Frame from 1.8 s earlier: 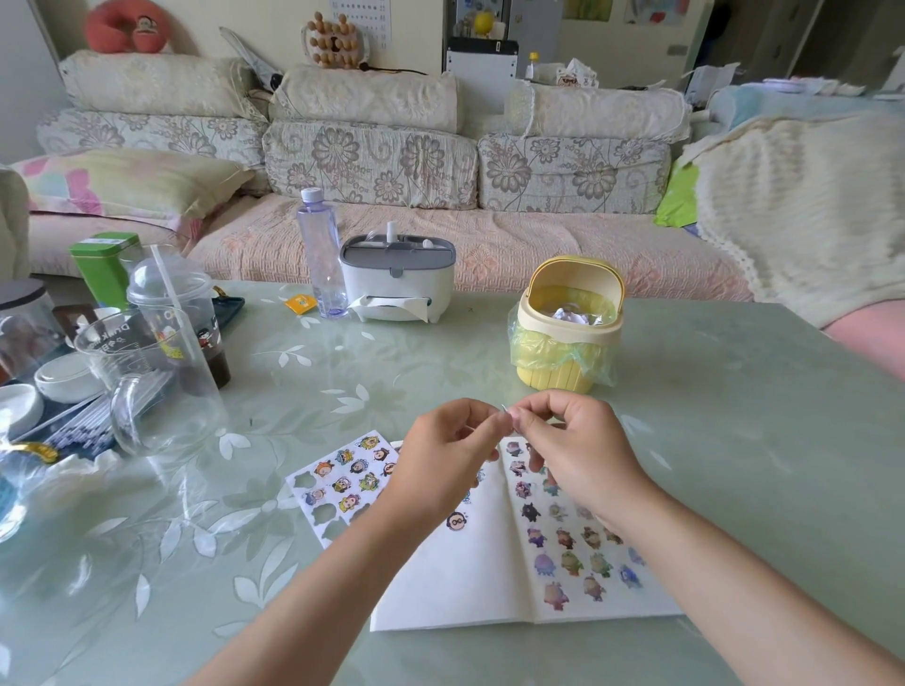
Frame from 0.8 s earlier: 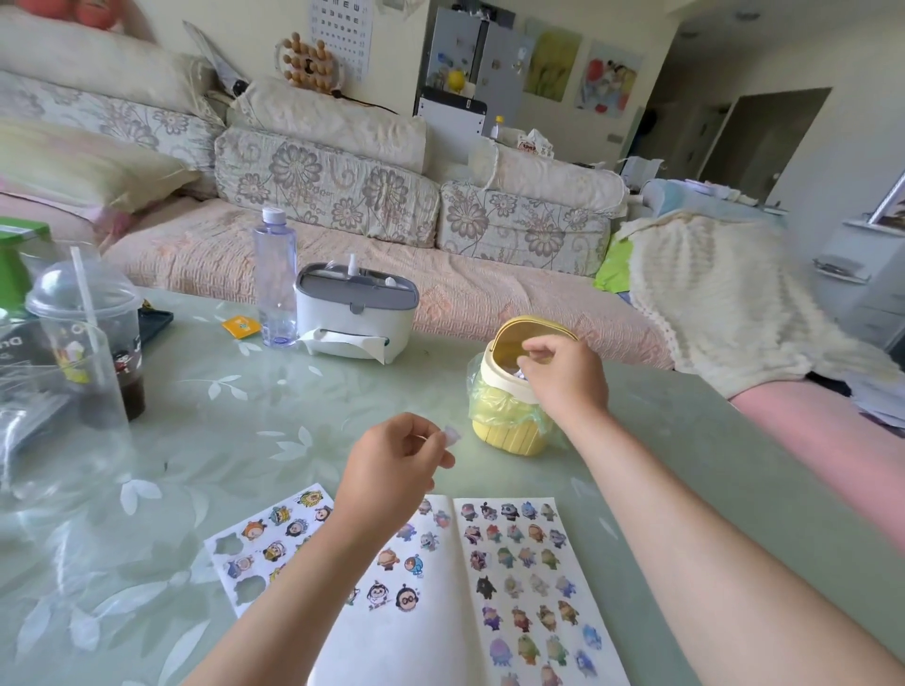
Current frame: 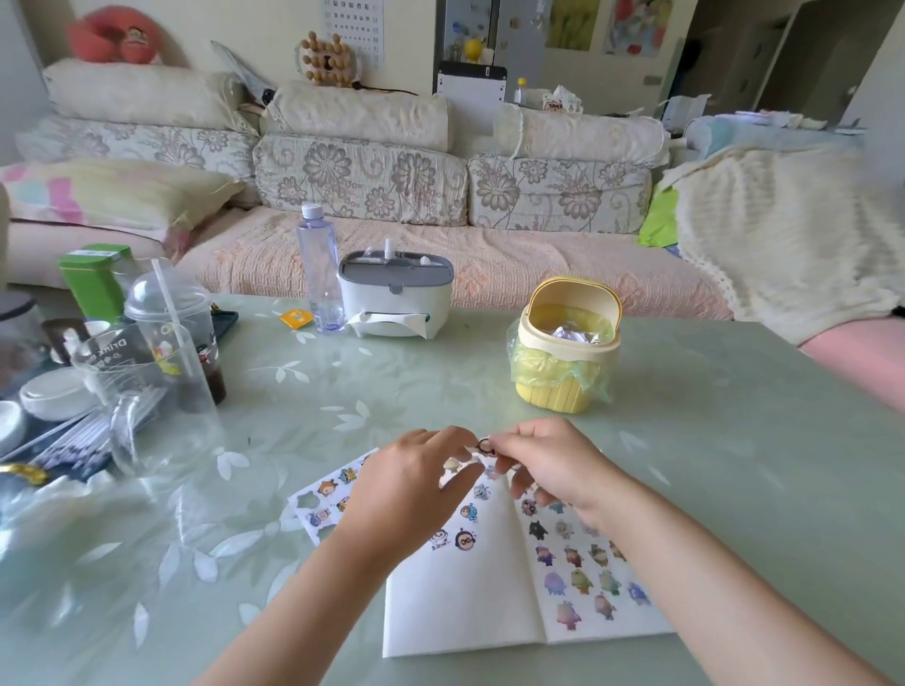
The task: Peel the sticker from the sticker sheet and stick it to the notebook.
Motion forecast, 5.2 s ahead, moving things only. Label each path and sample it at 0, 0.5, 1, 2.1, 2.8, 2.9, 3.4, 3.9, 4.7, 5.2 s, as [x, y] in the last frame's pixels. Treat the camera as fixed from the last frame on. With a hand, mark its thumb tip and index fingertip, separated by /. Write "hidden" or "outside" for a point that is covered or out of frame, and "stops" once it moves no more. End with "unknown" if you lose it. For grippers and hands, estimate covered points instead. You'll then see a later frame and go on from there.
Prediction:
small round cartoon sticker: [485, 446] [492, 467] [494, 517] [490, 519] [491, 520] [492, 520] [493, 523] [492, 521] [492, 519] hidden
left hand: [476, 460]/[474, 449] [462, 475]/[474, 476] [487, 541]/[481, 484] [479, 547]/[496, 532] [486, 549]/[488, 530] [488, 551]/[488, 529] [491, 553]/[493, 515] [493, 559]/[501, 521] [471, 535]/[476, 509] [352, 547]/[350, 479]
right hand: [491, 441]/[488, 460] [495, 458]/[505, 482] [492, 505]/[506, 519] [521, 544]/[501, 541] [533, 568]/[506, 542] [535, 570]/[505, 545] [532, 568]/[498, 530] [516, 545]/[485, 509] [507, 526]/[480, 507] [395, 512]/[384, 478]

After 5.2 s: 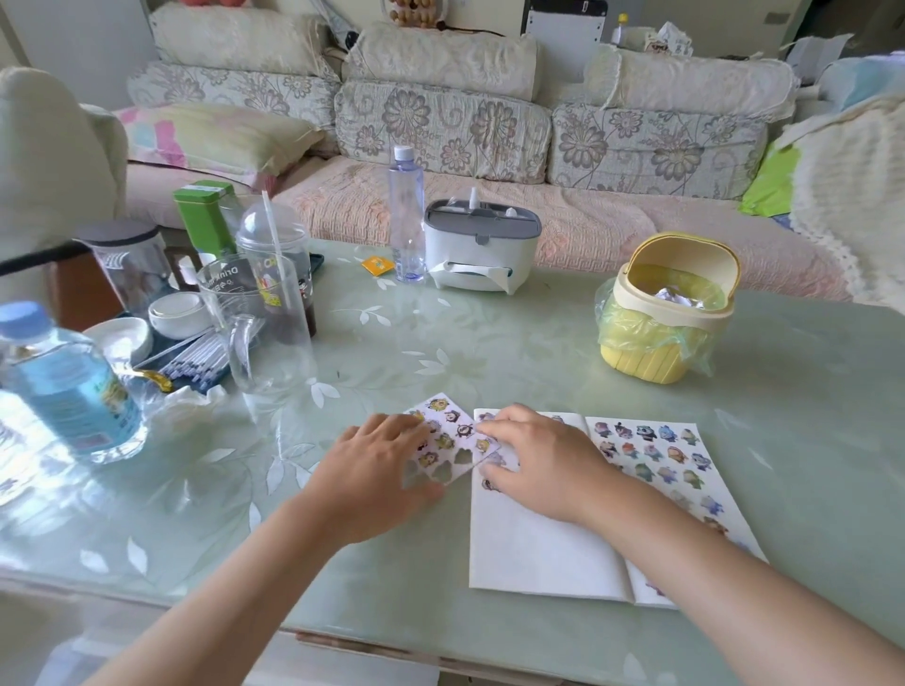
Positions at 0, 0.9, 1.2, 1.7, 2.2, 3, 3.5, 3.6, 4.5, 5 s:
white cartoon sticker sheet: [438, 444] [464, 476] [501, 470] [516, 437] [524, 453] [538, 433] [519, 409] [522, 418] [524, 421] [519, 409]
left hand: [445, 482]/[437, 421] [450, 417]/[456, 380] [472, 412]/[477, 427] [496, 408]/[503, 417] [502, 406]/[515, 414] [512, 405]/[526, 403] [497, 375]/[513, 391] [497, 380]/[512, 392] [509, 390]/[522, 396] [504, 381]/[517, 391]
right hand: [482, 457]/[470, 424] [495, 416]/[482, 407] [518, 404]/[507, 391] [502, 401]/[495, 393] [517, 399]/[513, 407] [534, 381]/[528, 393] [518, 386]/[513, 377] [512, 385]/[511, 380] [519, 383]/[510, 384] [534, 369]/[536, 393]

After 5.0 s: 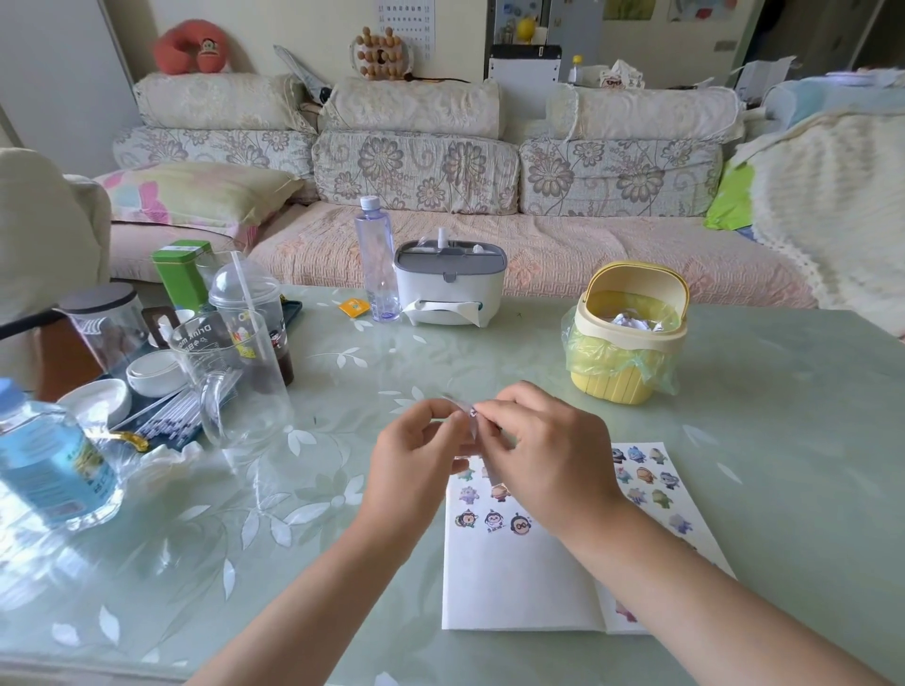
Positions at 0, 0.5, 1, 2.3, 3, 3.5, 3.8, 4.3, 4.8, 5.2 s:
white cartoon sticker sheet: [475, 446] [477, 455] [485, 451] [472, 453] [469, 459] [466, 464] [455, 432] [417, 404] [442, 395] [442, 395]
left hand: [460, 420]/[472, 428] [449, 411]/[468, 429] [458, 414]/[469, 425] [428, 417]/[450, 408] [477, 436]/[472, 409] [465, 442]/[476, 445] [466, 422]/[458, 405] [466, 422]/[470, 436] [463, 434]/[464, 453] [475, 434]/[472, 470]
right hand: [487, 406]/[491, 428] [463, 419]/[463, 412] [477, 410]/[466, 412] [484, 425]/[499, 442] [483, 419]/[478, 427] [476, 445]/[466, 443] [482, 426]/[485, 426] [475, 421]/[474, 424] [478, 426]/[476, 435] [483, 428]/[487, 436]

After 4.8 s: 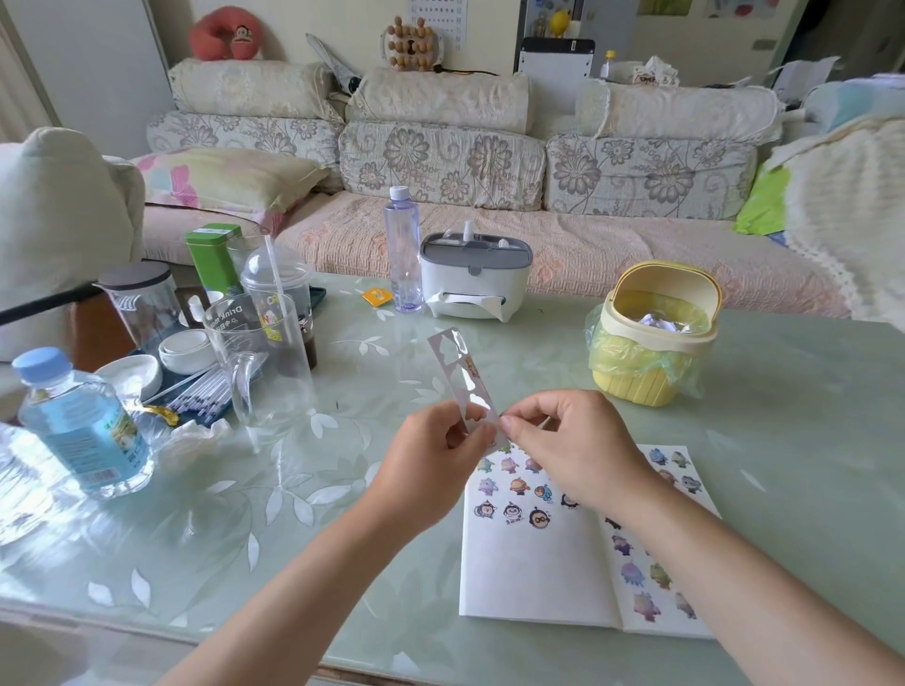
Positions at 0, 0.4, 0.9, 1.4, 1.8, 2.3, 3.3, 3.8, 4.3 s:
white cartoon sticker sheet: [468, 385] [468, 385] [462, 388] [467, 423] [465, 497] [454, 494] [407, 490] stops
small dark-outlined cartoon sticker: hidden hidden hidden hidden hidden hidden [503, 470] [529, 443] [566, 438]
left hand: [487, 425]/[489, 443] [500, 426]/[497, 460] [492, 418]/[503, 426] [449, 388]/[412, 377] [464, 484]/[488, 465] [464, 493]/[475, 451] [446, 452]/[456, 446] [518, 442]/[521, 441] [558, 434]/[564, 439]
right hand: [503, 417]/[501, 427] [509, 419]/[511, 428] [504, 407]/[502, 415] [515, 422]/[521, 435] [496, 498]/[495, 494] [492, 487]/[491, 495] [519, 470]/[497, 466] [551, 436]/[537, 436] [574, 435]/[574, 444]

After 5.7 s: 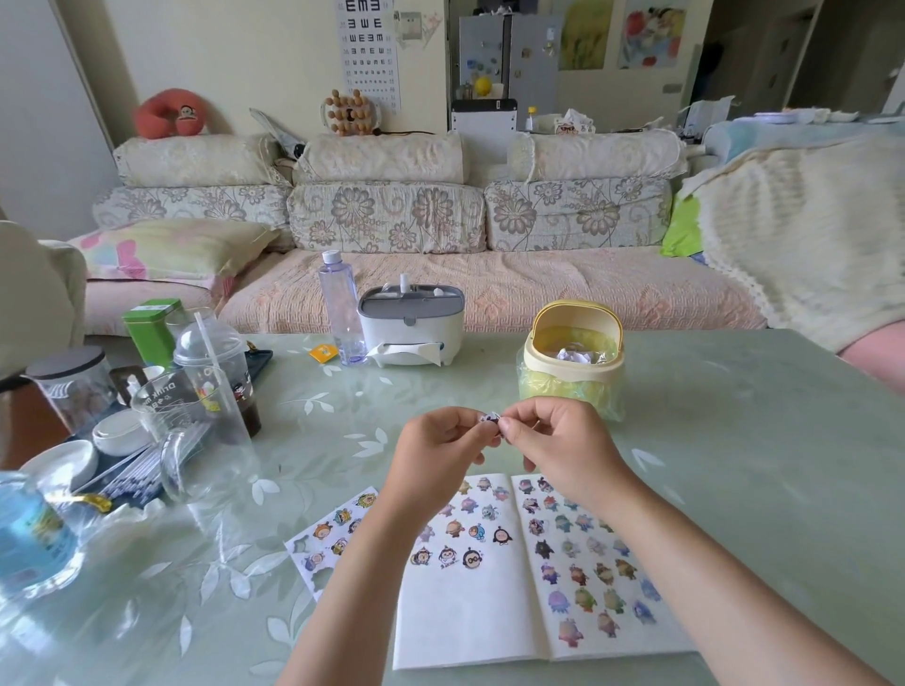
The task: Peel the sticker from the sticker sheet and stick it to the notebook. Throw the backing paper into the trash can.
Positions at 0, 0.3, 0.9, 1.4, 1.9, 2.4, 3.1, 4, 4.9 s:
small dark-outlined cartoon sticker: [491, 420] [487, 427] [485, 433] [492, 442] [487, 429] [495, 423] [502, 423] [502, 409] [462, 413]
small white backing paper scrap: hidden hidden hidden hidden hidden hidden [507, 426] [535, 391] hidden
left hand: [490, 424]/[493, 431] [485, 429]/[490, 441] [479, 432]/[486, 444] [486, 439]/[489, 454] [483, 427]/[485, 430] [496, 427]/[500, 435] [501, 425]/[505, 440] [491, 404]/[495, 416] [458, 408]/[452, 417]
right hand: [504, 421]/[497, 428] [500, 426]/[494, 441] [496, 432]/[491, 441] [498, 442]/[503, 467] [500, 426]/[495, 441] [510, 432]/[504, 441] [506, 416]/[503, 427] [545, 386]/[539, 400] [481, 399]/[479, 434]

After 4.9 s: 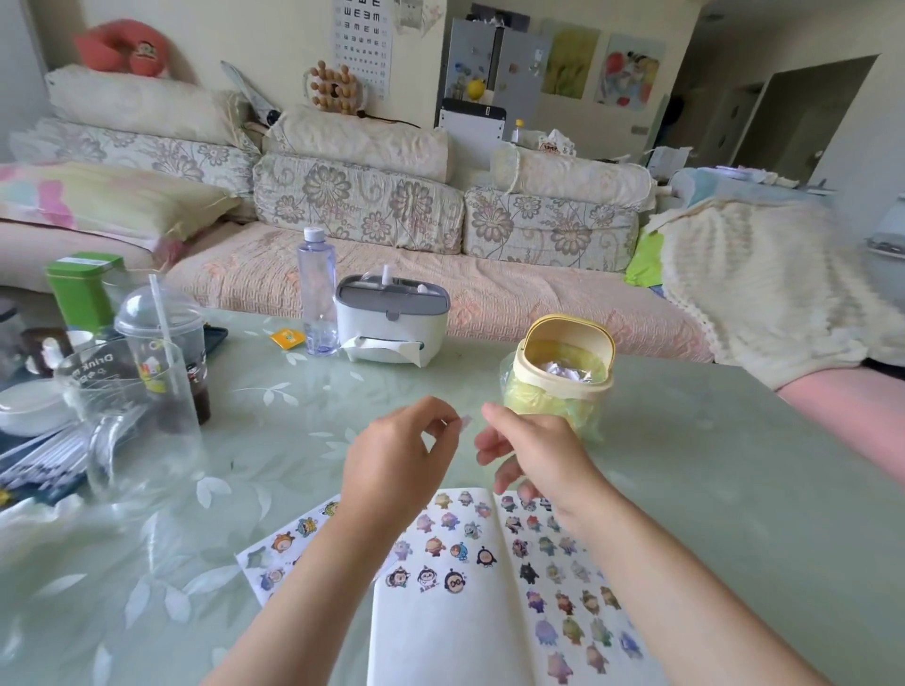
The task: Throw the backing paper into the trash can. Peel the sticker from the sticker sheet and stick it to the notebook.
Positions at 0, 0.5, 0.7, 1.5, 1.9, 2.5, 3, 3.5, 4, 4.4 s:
small dark-outlined cartoon sticker: [464, 421] [479, 464] [481, 467] [495, 582] [481, 586] [482, 590] [476, 593] [486, 600] [477, 595] [478, 596]
left hand: [460, 416]/[452, 425] [464, 458]/[463, 462] [462, 456]/[462, 468] [473, 582]/[480, 530] [472, 604]/[476, 531] [467, 616]/[480, 585] [470, 632]/[484, 599] [479, 646]/[490, 590] [479, 648]/[483, 610] [471, 631]/[471, 614]
right hand: [486, 409]/[480, 446] [487, 458]/[489, 478] [483, 459]/[479, 496] [494, 575]/[509, 588] [483, 579]/[497, 590] [482, 586]/[482, 574] [521, 631]/[477, 583] [533, 641]/[497, 610] [529, 638]/[483, 594] [523, 641]/[480, 575]

